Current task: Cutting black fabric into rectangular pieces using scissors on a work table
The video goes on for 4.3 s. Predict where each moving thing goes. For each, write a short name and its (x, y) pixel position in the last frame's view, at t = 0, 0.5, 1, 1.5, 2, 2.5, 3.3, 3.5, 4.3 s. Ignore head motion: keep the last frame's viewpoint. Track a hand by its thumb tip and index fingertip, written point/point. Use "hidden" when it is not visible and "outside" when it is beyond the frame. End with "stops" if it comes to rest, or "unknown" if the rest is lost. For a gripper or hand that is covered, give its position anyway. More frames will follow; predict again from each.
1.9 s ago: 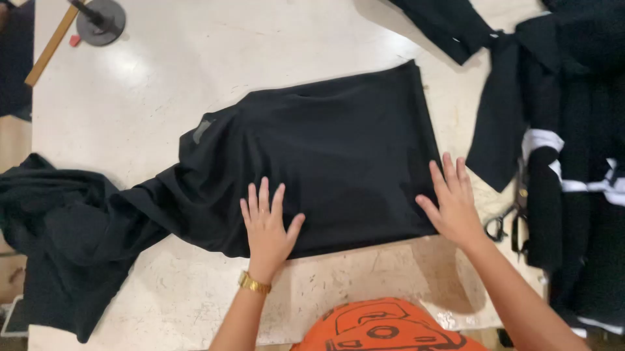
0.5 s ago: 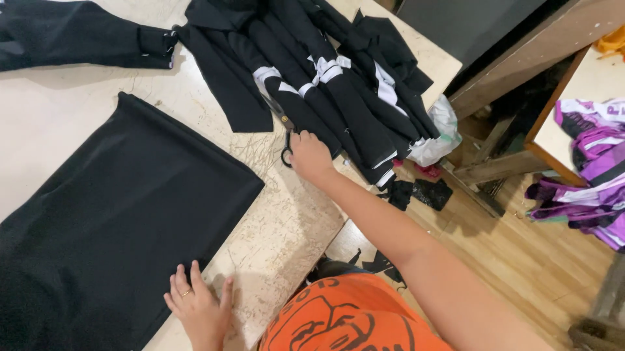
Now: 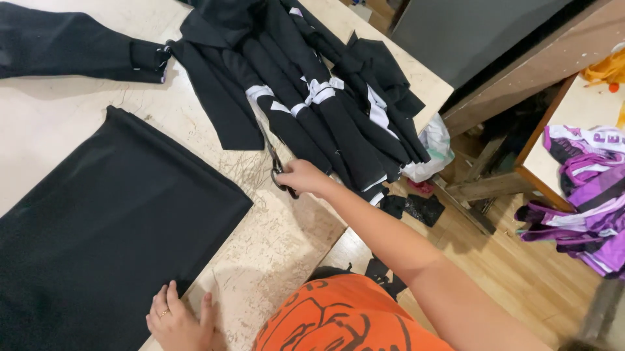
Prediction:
black tailor's scissors: (274, 160) (277, 225) outside outside outside outside outside outside outside
left hand: (207, 293)/(171, 283) (145, 333)/(118, 326) (113, 337)/(103, 327) outside outside outside outside outside outside
right hand: (277, 178)/(290, 178) (294, 257)/(299, 247) outside outside outside outside outside outside outside

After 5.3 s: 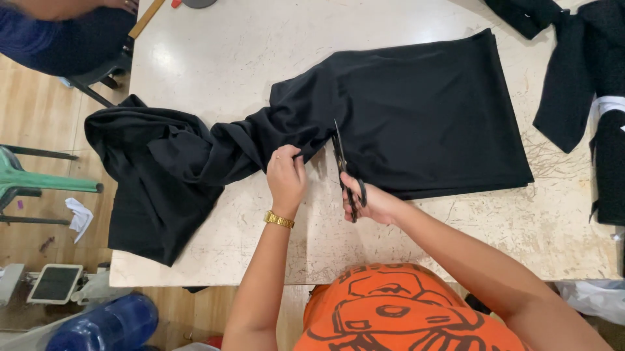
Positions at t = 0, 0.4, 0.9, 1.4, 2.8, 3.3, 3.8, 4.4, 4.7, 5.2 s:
black tailor's scissors: (344, 168) (340, 173) (338, 154) (341, 158) (336, 103) (334, 92) (331, 89) (331, 93) (334, 94) (328, 83)
left hand: (297, 154)/(297, 152) (298, 162)/(299, 158) (305, 172)/(311, 170) (305, 177)/(308, 175) (293, 178)/(295, 177) (277, 172)/(279, 173) (274, 173)/(275, 173) (250, 167)/(247, 169) (244, 162)/(239, 162) (214, 159)/(205, 158)
right hand: (341, 173)/(343, 198) (339, 176)/(340, 204) (331, 156)/(333, 183) (335, 161)/(343, 182) (332, 103)/(339, 131) (328, 89)/(337, 120) (325, 90)/(336, 109) (326, 90)/(337, 120) (328, 94)/(338, 123) (321, 91)/(334, 104)

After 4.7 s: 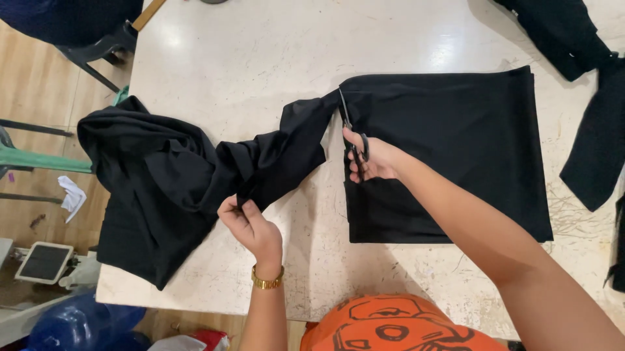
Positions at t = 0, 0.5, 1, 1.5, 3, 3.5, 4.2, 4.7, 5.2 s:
black tailor's scissors: (350, 129) (344, 117) (504, 251) (579, 287) (599, 268) (599, 268) (599, 268) (599, 268) (588, 258)
folded black fabric piece: (444, 156) (444, 156) (444, 156) (444, 156) (452, 158) (450, 161) (455, 163) (450, 160) (477, 167)
crumpled length of black fabric: (190, 180) (184, 181) (189, 168) stops
left hand: (245, 204)/(240, 202) (212, 193)/(202, 192) (314, 219)/(281, 197) (387, 233)/(379, 209) (365, 235)/(359, 235) (356, 234)/(352, 238) (358, 235)/(349, 234) (363, 237)/(347, 233) (523, 246)/(520, 228)
right hand: (343, 128)/(350, 157) (336, 123)/(347, 138) (499, 271)/(491, 280) (563, 310)/(576, 333) (540, 235)/(538, 228) (544, 234)/(541, 228) (533, 262)/(545, 234) (551, 262)/(571, 233) (576, 292)/(595, 278)

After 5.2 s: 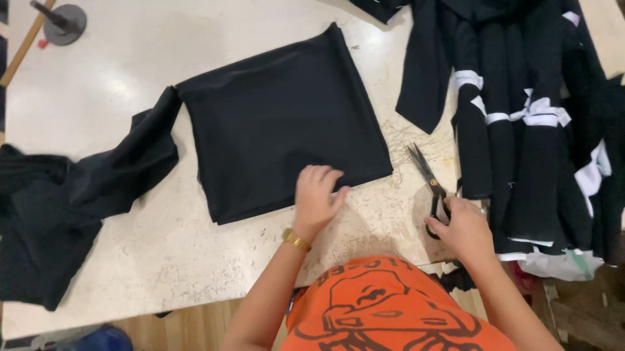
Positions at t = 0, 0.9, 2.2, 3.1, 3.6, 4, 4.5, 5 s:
black tailor's scissors: (435, 185) (421, 218) (400, 197) (398, 201) (392, 180) (390, 171) (385, 157) (380, 140)
left hand: (348, 188)/(341, 173) (377, 170)/(374, 169) (381, 174)/(376, 169) (379, 180)/(360, 121) stops
right hand: (429, 220)/(447, 202) (464, 237)/(422, 249) (425, 212)/(397, 224) (411, 221)/(404, 229) (406, 195)/(394, 206) (409, 183)/(393, 198) (394, 168)/(390, 183) (386, 149)/(385, 165)

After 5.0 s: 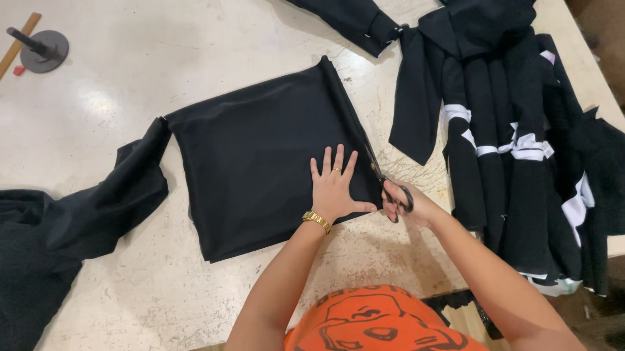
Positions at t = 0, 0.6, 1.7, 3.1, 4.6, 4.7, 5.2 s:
black tailor's scissors: (377, 172) (367, 153) (367, 142) (351, 104) (350, 83) (345, 81) (389, 127)
left hand: (376, 213)/(355, 151) (376, 212)/(354, 151) (376, 210)/(350, 149) (373, 210)/(351, 150) (373, 208)/(350, 149) (373, 208)/(350, 150) (374, 193)/(352, 151)
right hand: (384, 181)/(383, 196) (373, 162)/(374, 177) (372, 155)/(375, 166) (359, 106)/(361, 128) (360, 83)/(360, 106) (352, 85)/(357, 101) (392, 137)/(393, 142)

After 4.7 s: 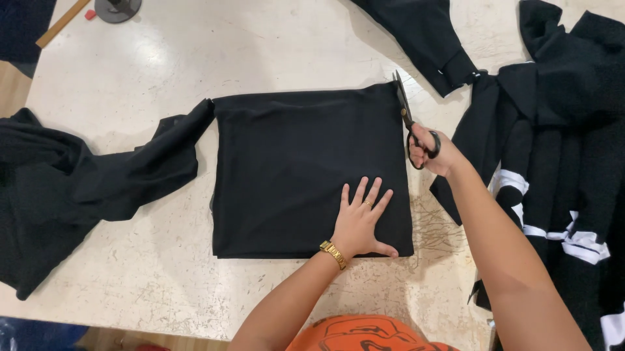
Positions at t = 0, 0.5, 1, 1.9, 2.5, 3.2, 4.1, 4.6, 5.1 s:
black tailor's scissors: (406, 117) (437, 177) (462, 236) (464, 239) (464, 239) (464, 239) (464, 239) (460, 235) (457, 248)
folded black fabric piece: (311, 174) (311, 174) (311, 174) (313, 176) (316, 171) (311, 188) (295, 199) (283, 184) (282, 187)
left hand: (397, 259)/(391, 191) (403, 245)/(391, 193) (385, 232)/(392, 194) (283, 206)/(262, 179) (259, 231)/(238, 207) (321, 306)/(321, 273) (348, 164)/(342, 134) (384, 226)/(375, 176) (386, 218)/(377, 203)
right hand: (412, 123)/(411, 140) (437, 188)/(435, 191) (453, 268)/(468, 263) (352, 271)/(373, 235) (381, 251)/(392, 211) (399, 175)/(396, 158) (314, 169)/(304, 144) (444, 274)/(465, 254) (454, 275)/(454, 262)

